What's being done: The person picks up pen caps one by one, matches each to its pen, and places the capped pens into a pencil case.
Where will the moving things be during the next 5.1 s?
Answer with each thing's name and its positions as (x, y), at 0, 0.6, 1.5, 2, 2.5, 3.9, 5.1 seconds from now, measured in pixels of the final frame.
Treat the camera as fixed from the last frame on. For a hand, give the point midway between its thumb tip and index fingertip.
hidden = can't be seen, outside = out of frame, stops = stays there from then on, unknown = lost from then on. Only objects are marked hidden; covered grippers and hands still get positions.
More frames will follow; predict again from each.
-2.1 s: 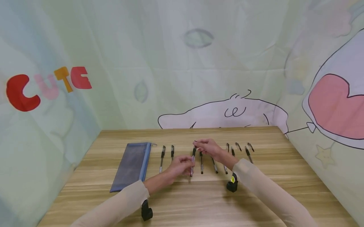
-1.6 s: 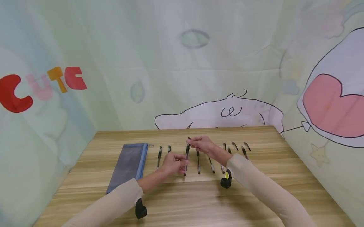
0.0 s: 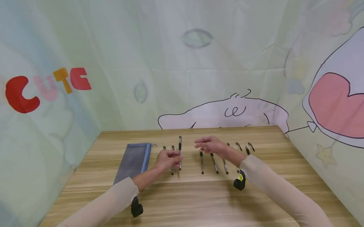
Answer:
clear pen cap with black clip: (180, 140) (182, 144) (183, 149) stops
black gel pen: (202, 162) (202, 162) (202, 162) (202, 162) (202, 162) (195, 157) (193, 163)
left hand: (175, 155) (176, 156) (178, 163) (182, 156) (192, 159) (190, 156) (187, 163)
right hand: (190, 142) (197, 144) (199, 148) (204, 147) (207, 147) (211, 146) (200, 146)

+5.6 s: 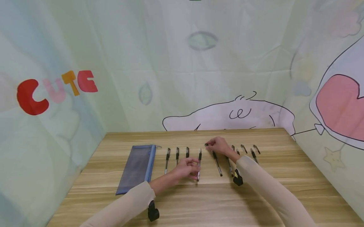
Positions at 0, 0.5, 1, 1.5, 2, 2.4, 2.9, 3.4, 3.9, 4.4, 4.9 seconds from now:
black gel pen: (199, 165) (199, 164) (201, 164) (203, 165) (202, 165) (202, 164) (203, 163) (201, 160) (203, 160) (201, 160) (195, 157)
clear pen cap with black clip: (206, 147) (207, 139) (207, 139) (206, 141) (205, 142) (203, 145) (204, 146) (204, 142) (204, 142) (203, 143) (195, 143)
left hand: (194, 165) (194, 164) (196, 164) (197, 164) (197, 165) (197, 164) (199, 164) (197, 160) (198, 160) (196, 159) (190, 158)

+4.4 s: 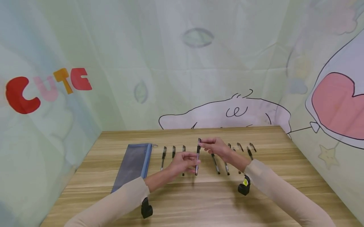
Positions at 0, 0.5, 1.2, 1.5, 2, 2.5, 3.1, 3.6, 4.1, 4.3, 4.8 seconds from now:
clear pen cap with black clip: (200, 142) (192, 142) (195, 148) stops
black gel pen: (216, 162) (216, 162) (216, 162) (216, 162) (216, 162) (216, 162) (216, 162) (214, 160) (211, 162) (209, 162) (203, 157)
left hand: (192, 158) (187, 157) (189, 158) (189, 158) (189, 156) (199, 153) (206, 154) (207, 155) (204, 161) (203, 160) (198, 155)
right hand: (193, 143) (201, 145) (206, 146) (208, 147) (211, 148) (218, 148) stops

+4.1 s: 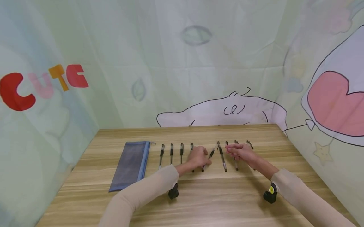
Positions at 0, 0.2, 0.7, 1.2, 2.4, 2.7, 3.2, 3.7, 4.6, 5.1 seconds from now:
black gel pen: (209, 159) (207, 159) (202, 154) (197, 157) (199, 159) (199, 160) (203, 160) (203, 159) (202, 158) (200, 154)
clear pen cap with black clip: (218, 145) (218, 145) (218, 145) (218, 145) (209, 136) (207, 135) (205, 137) (204, 137) (203, 141) (201, 138)
left hand: (202, 159) (201, 158) (196, 153) (192, 156) (193, 159) (194, 159) (197, 160) (198, 159) (196, 157) (195, 154)
right hand: (219, 148) (219, 148) (217, 147) (214, 142) (201, 135) (199, 134) (197, 136) (196, 136) (195, 140) (193, 138)

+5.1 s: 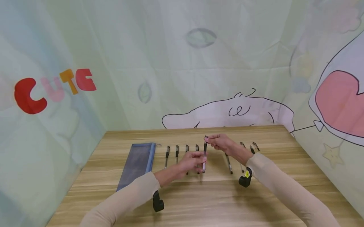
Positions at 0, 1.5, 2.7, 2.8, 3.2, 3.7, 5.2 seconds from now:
clear pen cap with black clip: (206, 139) (202, 143) (208, 148) stops
left hand: (200, 156) (197, 156) (203, 157) (203, 157) (203, 156) (212, 154) (219, 160)
right hand: (198, 140) (207, 144) (217, 145) (218, 145) (220, 145) (225, 143) (231, 146)

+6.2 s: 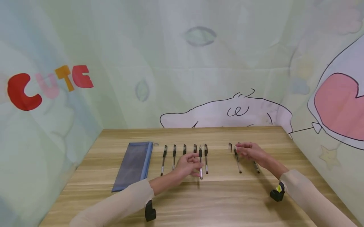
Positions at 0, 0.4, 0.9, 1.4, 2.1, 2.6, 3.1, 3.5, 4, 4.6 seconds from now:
clear pen cap with black clip: (230, 147) (230, 147) (230, 147) (228, 147) (223, 143) (222, 141) (216, 142) (211, 142) stops
left hand: (195, 158) (190, 157) (188, 156) (191, 159) (193, 159) (196, 160) (197, 160) (197, 161) (198, 161) (201, 161)
right hand: (229, 146) (225, 146) (225, 144) (221, 144) (215, 141) (214, 139) (209, 141) (204, 142) stops

